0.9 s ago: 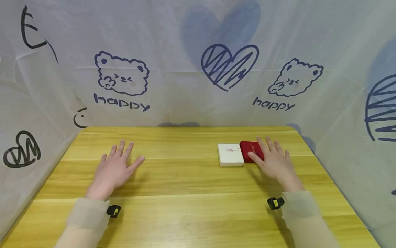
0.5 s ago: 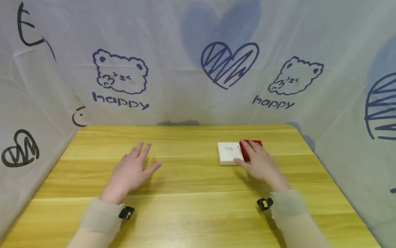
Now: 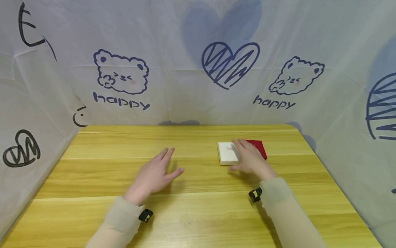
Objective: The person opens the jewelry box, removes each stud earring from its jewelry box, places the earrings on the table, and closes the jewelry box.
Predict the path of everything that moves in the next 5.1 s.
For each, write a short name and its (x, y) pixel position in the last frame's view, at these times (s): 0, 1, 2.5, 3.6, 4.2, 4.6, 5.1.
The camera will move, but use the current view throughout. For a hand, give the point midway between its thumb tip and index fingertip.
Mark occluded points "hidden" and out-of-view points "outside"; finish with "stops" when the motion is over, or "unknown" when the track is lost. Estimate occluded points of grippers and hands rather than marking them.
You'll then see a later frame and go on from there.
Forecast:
white jewelry box lid: (228, 153) (227, 154) (224, 159) (200, 162) (190, 174) stops
white jewelry box base with black insert: (228, 164) (223, 166) (222, 171) (200, 175) (190, 188) stops
left hand: (178, 156) (201, 158) (213, 159) (189, 162) (179, 174) stops
right hand: (227, 152) (225, 152) (227, 154) (206, 158) (195, 168) stops

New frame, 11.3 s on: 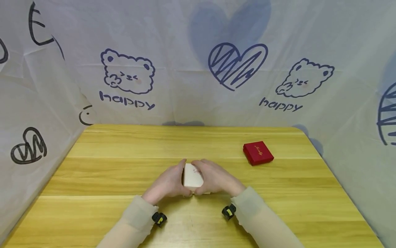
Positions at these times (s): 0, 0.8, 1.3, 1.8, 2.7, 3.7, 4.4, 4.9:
white jewelry box lid: (194, 176) (195, 177) (195, 177) (195, 177) (198, 175) (210, 164) (217, 158) (217, 159)
white jewelry box base with black insert: (194, 192) (195, 192) (195, 193) (195, 192) (195, 190) (196, 182) stops
right hand: (192, 174) (193, 174) (194, 174) (194, 174) (196, 173) (208, 163) (215, 157) (215, 158)

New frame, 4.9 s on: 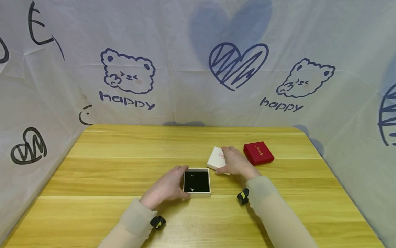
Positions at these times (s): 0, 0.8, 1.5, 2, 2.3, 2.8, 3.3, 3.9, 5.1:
small silver stud earring: (192, 175) (192, 175) (192, 175) (192, 175) (192, 175) (192, 175) (192, 175) (192, 176) (227, 167)
right hand: (216, 158) (214, 156) (196, 171) (192, 172) (191, 173) (191, 173) (191, 173) (191, 174) (225, 166)

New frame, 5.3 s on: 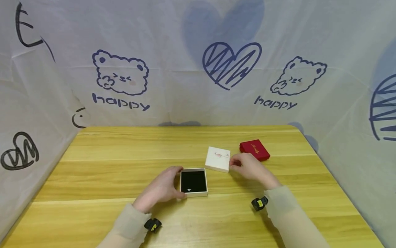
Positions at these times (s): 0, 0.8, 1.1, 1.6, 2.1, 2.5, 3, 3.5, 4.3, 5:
small silver stud earring: (230, 167) (239, 173) stops
right hand: (227, 166) (236, 170) (236, 170) (221, 167) (196, 173) (190, 180) (190, 182) (190, 182) (189, 186) (189, 187)

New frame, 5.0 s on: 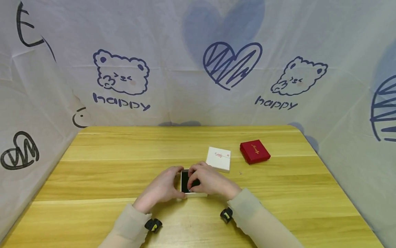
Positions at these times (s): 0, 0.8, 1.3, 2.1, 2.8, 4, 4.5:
small silver stud earring: (189, 189) (189, 189) (190, 189) (202, 179) (230, 172) (245, 174) (244, 173)
right hand: (189, 187) (189, 187) (190, 186) (201, 175) (227, 170) (241, 171) (241, 170)

